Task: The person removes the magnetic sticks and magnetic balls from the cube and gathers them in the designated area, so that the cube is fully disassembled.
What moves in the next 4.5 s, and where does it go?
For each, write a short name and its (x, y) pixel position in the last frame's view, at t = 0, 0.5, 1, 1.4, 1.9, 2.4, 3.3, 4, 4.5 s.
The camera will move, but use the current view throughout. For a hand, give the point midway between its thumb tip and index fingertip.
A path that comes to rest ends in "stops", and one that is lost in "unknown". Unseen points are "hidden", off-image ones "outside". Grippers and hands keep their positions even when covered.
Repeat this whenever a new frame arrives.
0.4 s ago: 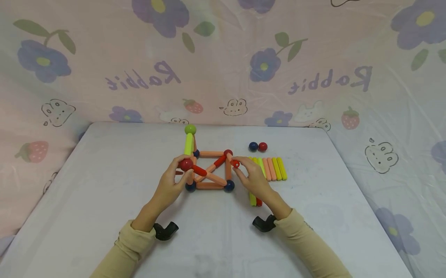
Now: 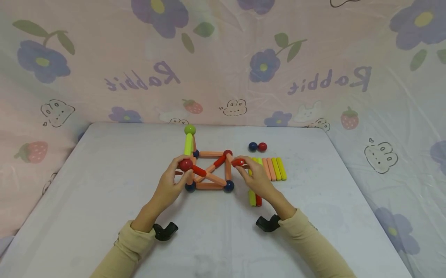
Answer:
short red magnetic stick: (238, 163) (250, 174) (261, 183) (267, 190) (267, 195) (265, 198) stops
right hand: (237, 165) (247, 178) (260, 187) (267, 190) (267, 195) (265, 197) (256, 178) (233, 158) (231, 157)

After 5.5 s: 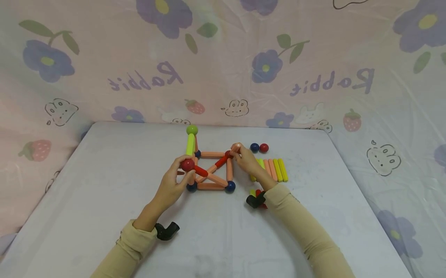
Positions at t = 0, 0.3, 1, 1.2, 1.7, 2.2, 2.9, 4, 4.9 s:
long pink magnetic stick: (236, 149) (239, 149) (258, 153) (266, 155) (283, 158) (289, 164) (288, 169) stops
left hand: (194, 166) (193, 165) (193, 166) (193, 166) (194, 166) (193, 166) (193, 165) (179, 146) (190, 124)
right hand: (233, 151) (237, 153) (257, 158) (265, 161) (284, 163) (291, 165) (291, 169) (251, 168) (189, 167)

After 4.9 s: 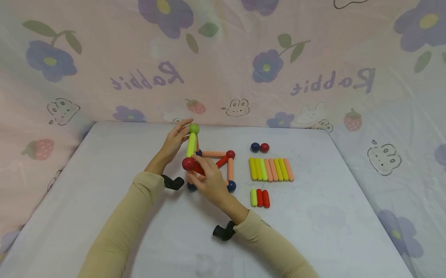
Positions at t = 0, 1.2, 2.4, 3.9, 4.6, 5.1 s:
red magnetic ball: (188, 164) (198, 171) (237, 166) (243, 163) (246, 163) (263, 155)
long lime green magnetic stick: (192, 144) (188, 153) (214, 167) (217, 162) stops
left hand: (191, 123) (182, 135) (197, 169) (206, 163) stops
right hand: (190, 166) (199, 171) (233, 164) (239, 162) (240, 161) (259, 154)

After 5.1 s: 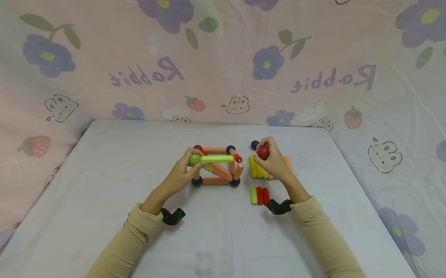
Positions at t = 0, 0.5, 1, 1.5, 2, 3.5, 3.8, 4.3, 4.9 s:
red magnetic ball: (263, 152) (274, 144) stops
long lime green magnetic stick: (217, 158) (217, 158) (217, 158) (217, 158) (217, 158) (213, 159) (215, 158) (216, 156) (240, 158)
right hand: (260, 152) (274, 145) (279, 144) (278, 145) (278, 144) (211, 162) (206, 161) (206, 162) (235, 158)

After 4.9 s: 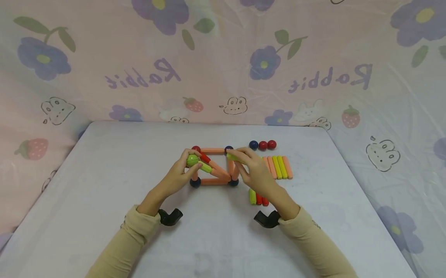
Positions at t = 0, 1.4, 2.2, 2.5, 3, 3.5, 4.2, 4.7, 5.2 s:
long lime green magnetic stick: (237, 158) (296, 166) (295, 167) stops
right hand: (233, 158) (297, 160) (295, 161) (294, 162) (294, 162) (271, 171) (236, 177) stops

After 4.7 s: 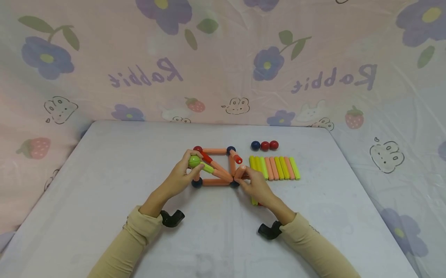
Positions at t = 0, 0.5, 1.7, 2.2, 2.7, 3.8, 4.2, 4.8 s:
long pink magnetic stick: (240, 172) (241, 173) (280, 164) (294, 162) (301, 163) (299, 168) stops
right hand: (237, 179) (238, 180) (279, 171) (297, 167) (306, 169) (304, 170) (284, 163) (250, 161)

